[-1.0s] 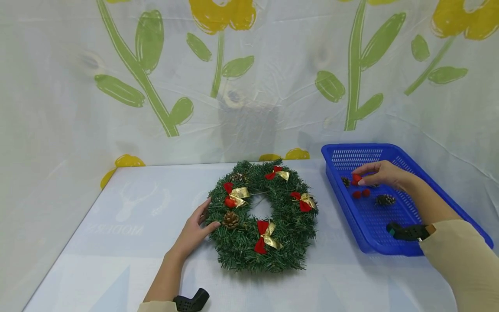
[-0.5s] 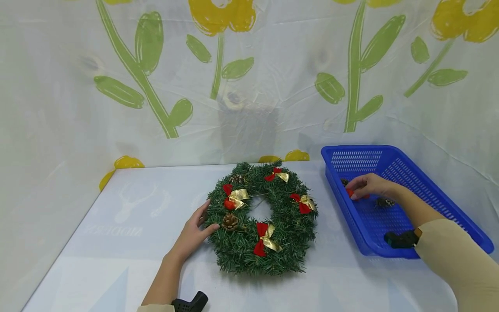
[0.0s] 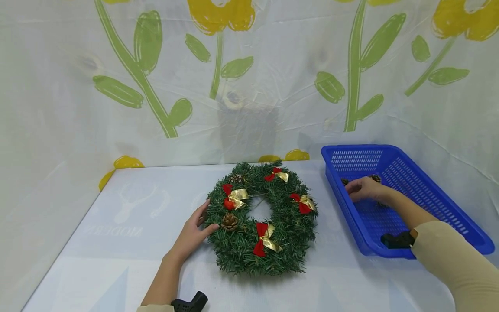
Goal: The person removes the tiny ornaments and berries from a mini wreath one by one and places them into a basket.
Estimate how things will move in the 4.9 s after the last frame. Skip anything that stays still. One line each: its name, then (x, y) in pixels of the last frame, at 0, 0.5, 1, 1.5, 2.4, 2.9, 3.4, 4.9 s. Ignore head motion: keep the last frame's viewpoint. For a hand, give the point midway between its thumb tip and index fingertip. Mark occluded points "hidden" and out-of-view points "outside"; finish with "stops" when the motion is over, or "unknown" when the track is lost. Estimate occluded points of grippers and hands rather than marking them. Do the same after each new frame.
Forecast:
right hand: (345, 199) (343, 199) (344, 195) (344, 186) (344, 167) (339, 159) (328, 153) (275, 148)

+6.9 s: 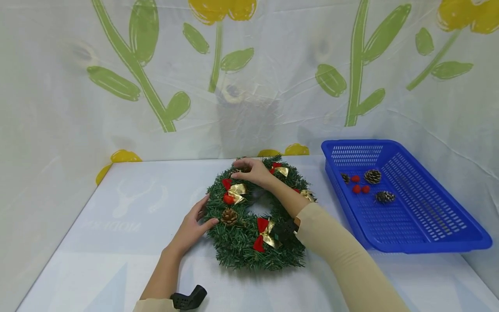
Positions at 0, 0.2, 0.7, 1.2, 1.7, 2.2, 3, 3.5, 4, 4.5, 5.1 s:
dark brown pine cone: (239, 170) (240, 170) (239, 172) (239, 174) (240, 172) (241, 169) (247, 160) (250, 160) (262, 156) (277, 148) (294, 150)
right hand: (231, 170) (231, 172) (230, 175) (231, 175) (233, 173) (234, 170) (238, 162) (241, 162) (254, 158) (269, 151) (286, 153)

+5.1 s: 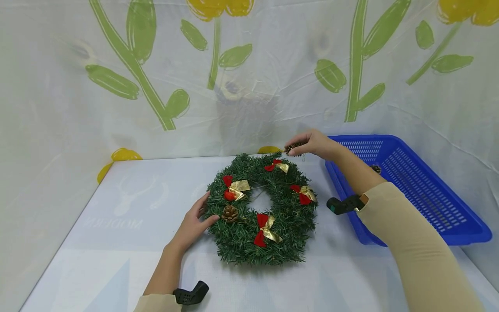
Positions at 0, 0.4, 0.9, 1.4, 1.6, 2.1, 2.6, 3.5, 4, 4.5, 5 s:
dark brown pine cone: (293, 147) (309, 146) (328, 148) (346, 151) (351, 154) (361, 161) (365, 170) (367, 179) (363, 187) (361, 190) (360, 196)
right hand: (286, 150) (302, 149) (322, 150) (342, 152) (347, 154) (357, 163) (364, 173) (365, 181) (362, 190) (359, 193) (357, 189)

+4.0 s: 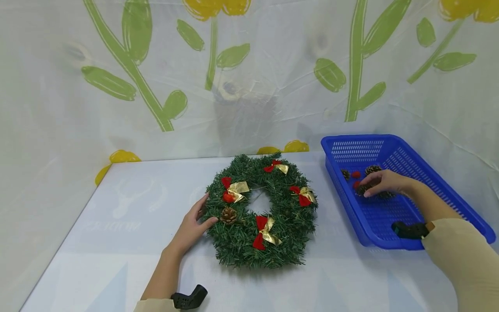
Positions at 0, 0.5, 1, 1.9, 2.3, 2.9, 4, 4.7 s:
dark brown pine cone: (364, 188) (362, 191) (361, 198) stops
right hand: (362, 191) (359, 194) (358, 190) (358, 168) (353, 162) (340, 158) (299, 163) (265, 175)

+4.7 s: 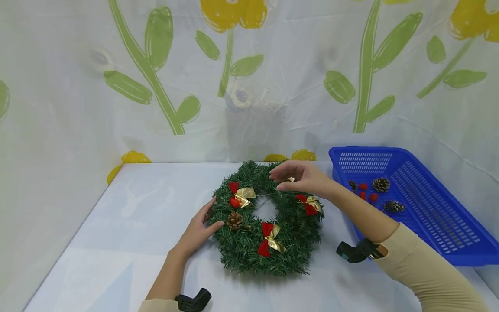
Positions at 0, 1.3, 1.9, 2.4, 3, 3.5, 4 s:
small red berry: (235, 203) (235, 203) (235, 203) (237, 202) (245, 200) (253, 198) (263, 195)
right hand: (273, 181) (235, 196) (231, 204) (233, 203) (240, 202) (248, 199) (261, 198)

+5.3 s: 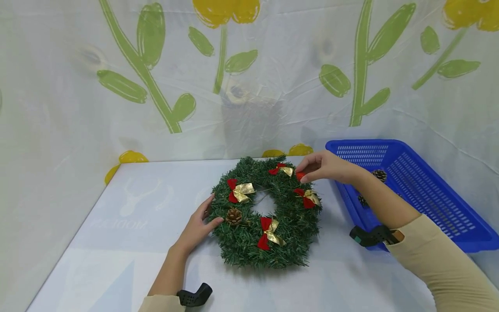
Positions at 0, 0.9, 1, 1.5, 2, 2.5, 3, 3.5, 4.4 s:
small red berry: (300, 176) (338, 168) (342, 167) (360, 165) (374, 168) (381, 176) (382, 182) (382, 186) (379, 189)
right hand: (298, 178) (336, 170) (340, 169) (358, 167) (373, 171) (380, 177) (380, 183) (380, 188) (377, 181)

